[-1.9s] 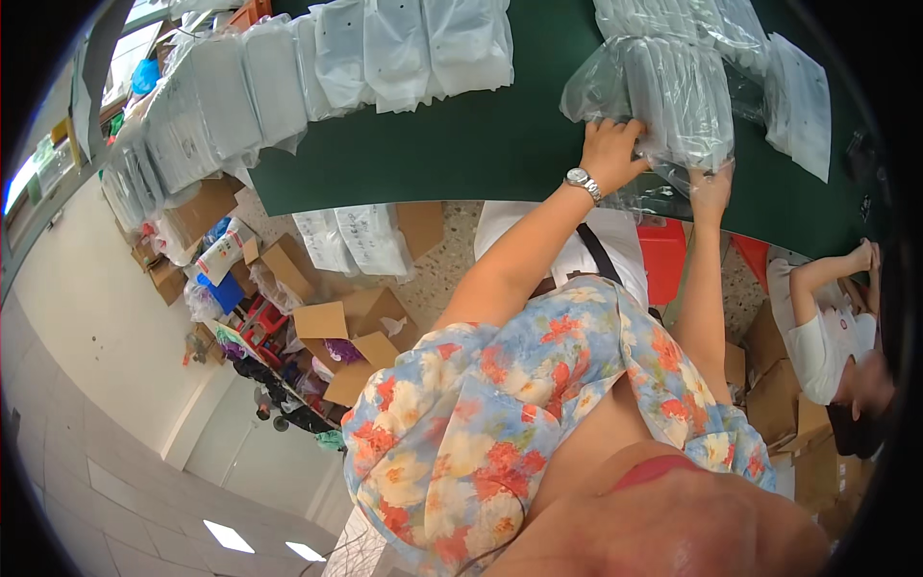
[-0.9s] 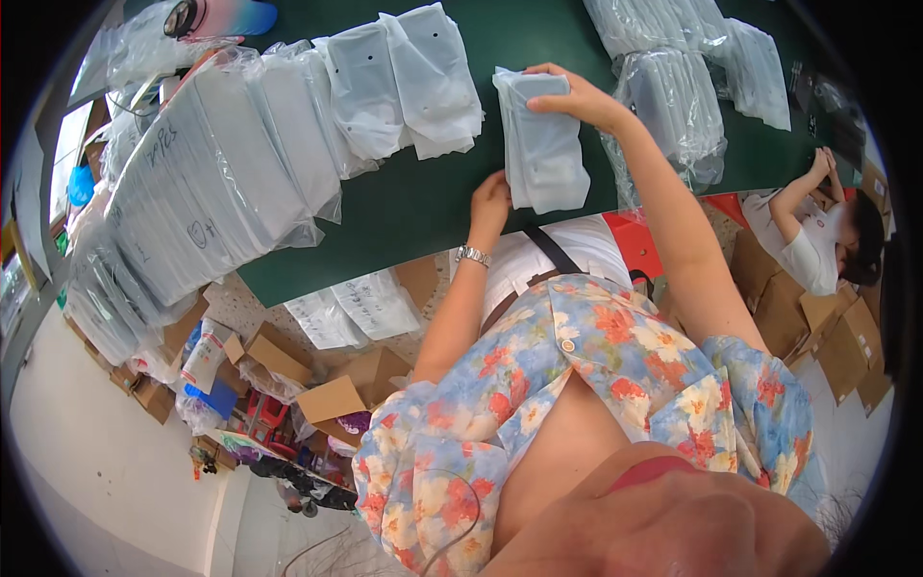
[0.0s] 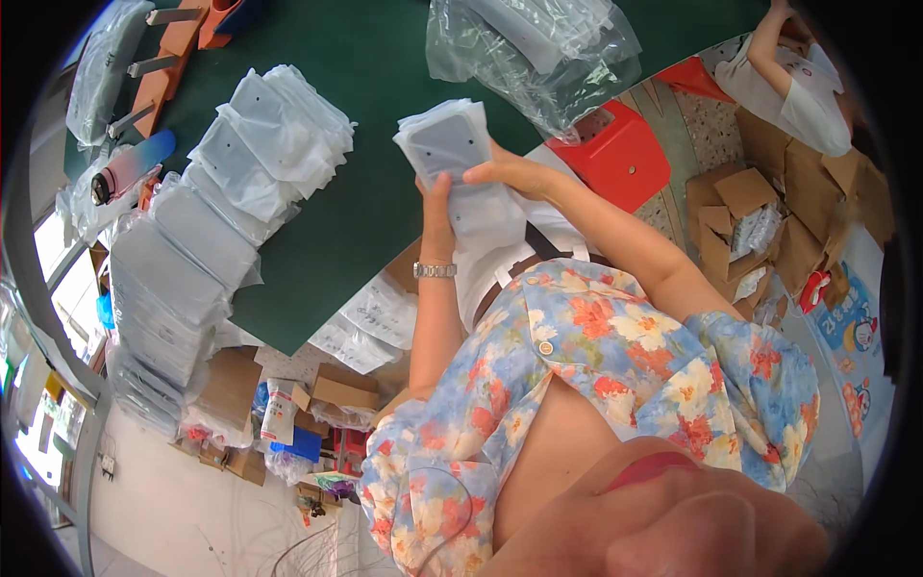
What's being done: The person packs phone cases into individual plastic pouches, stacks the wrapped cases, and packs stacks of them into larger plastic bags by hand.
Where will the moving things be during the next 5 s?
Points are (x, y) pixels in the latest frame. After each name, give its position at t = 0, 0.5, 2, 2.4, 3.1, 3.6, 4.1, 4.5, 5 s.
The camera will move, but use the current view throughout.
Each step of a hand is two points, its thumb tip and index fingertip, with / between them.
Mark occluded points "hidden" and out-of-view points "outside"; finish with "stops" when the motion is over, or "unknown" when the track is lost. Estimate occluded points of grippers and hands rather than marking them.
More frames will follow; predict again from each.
stack of phone cases in frosted pouches: (461, 169) (654, 162) (507, 68) (496, 61) hidden hidden hidden hidden hidden
large clear plastic bag of wrapped cases: (534, 43) (529, 31) (503, 34) (501, 34) (488, 44) (519, 58) (504, 48) (497, 40) (478, 43)
left hand: (437, 179)/(444, 163) (557, 71)/(505, 48) (525, 116)/(472, 106) (510, 135)/(507, 145) (503, 146)/(504, 146) (488, 150)/(481, 158) (611, 552)/(637, 530) (532, 119)/(537, 93) (482, 123)/(481, 89)
right hand: (465, 178)/(460, 136) (680, 184)/(651, 156) (544, 133)/(558, 56) (513, 127)/(557, 49) (476, 78)/(468, 56) (538, 134)/(522, 111) (524, 133)/(513, 113) (528, 131)/(521, 124) (525, 140)/(520, 136)

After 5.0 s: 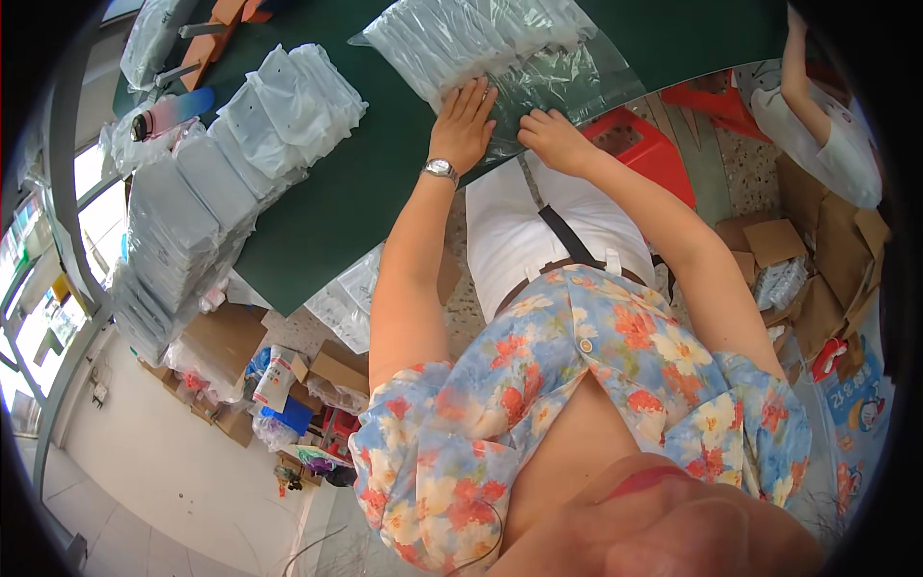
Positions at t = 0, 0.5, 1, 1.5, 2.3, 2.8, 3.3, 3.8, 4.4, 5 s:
large clear plastic bag of wrapped cases: (487, 46) (472, 63) (478, 72) (475, 66) (489, 90) (528, 158) (524, 135) (537, 153) (444, 134) (413, 139)
left hand: (493, 126)/(495, 93) (484, 141)/(488, 106) (483, 151)/(486, 123) (468, 172)/(478, 149) (393, 188)/(394, 182) (363, 173)/(369, 170) (389, 113)/(402, 125) (446, 192)/(455, 200) (405, 219)/(411, 216) (466, 39)/(437, 37)
right hand: (533, 148)/(528, 143) (537, 151)/(529, 141) (513, 159)/(508, 157) (692, 228)/(699, 224) (645, 87)/(637, 76) (681, 73)/(667, 61) (638, 51)/(640, 72) (614, 131)/(609, 140) (487, 66)/(508, 84) (531, 48)/(521, 38)

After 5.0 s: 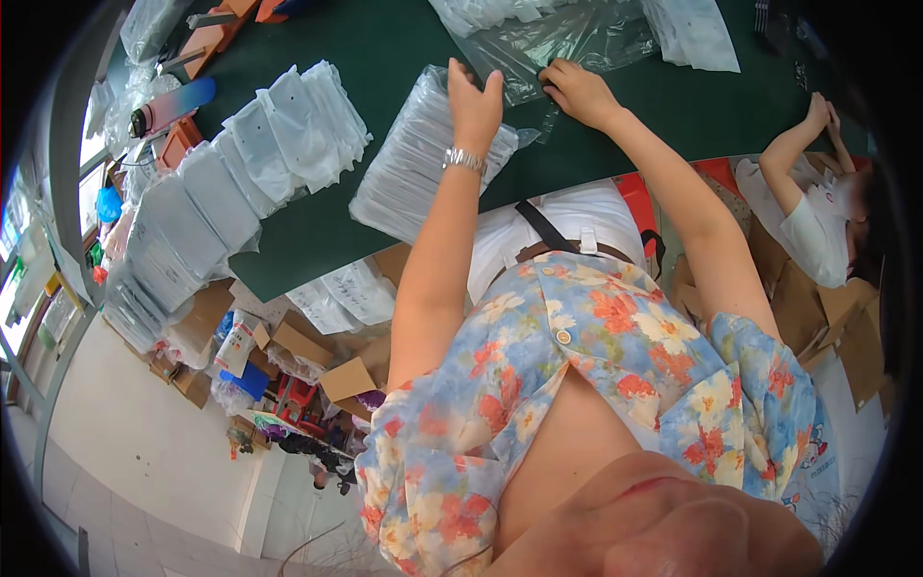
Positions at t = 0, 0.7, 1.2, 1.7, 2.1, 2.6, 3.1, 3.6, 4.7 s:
large clear plastic bag of wrapped cases: (537, 23) (536, 28) (519, 63) (510, 76) (512, 75) (590, 161) (589, 143) (559, 137) (535, 129)
left hand: (490, 74)/(461, 63) (480, 100)/(490, 103) (458, 126)/(470, 128) (417, 166)/(417, 138) (442, 161)/(455, 147) (469, 174)/(480, 169) (466, 65)/(479, 82) (472, 71)/(473, 90) (465, 168)/(444, 159)
right hand: (547, 89)/(541, 77) (504, 116)/(505, 113) (579, 189)/(578, 188) (741, 186)/(743, 167) (635, 133)/(625, 116) (717, 202)/(706, 196) (718, 147)/(701, 149) (658, 144)/(650, 152) (622, 94)/(624, 97)

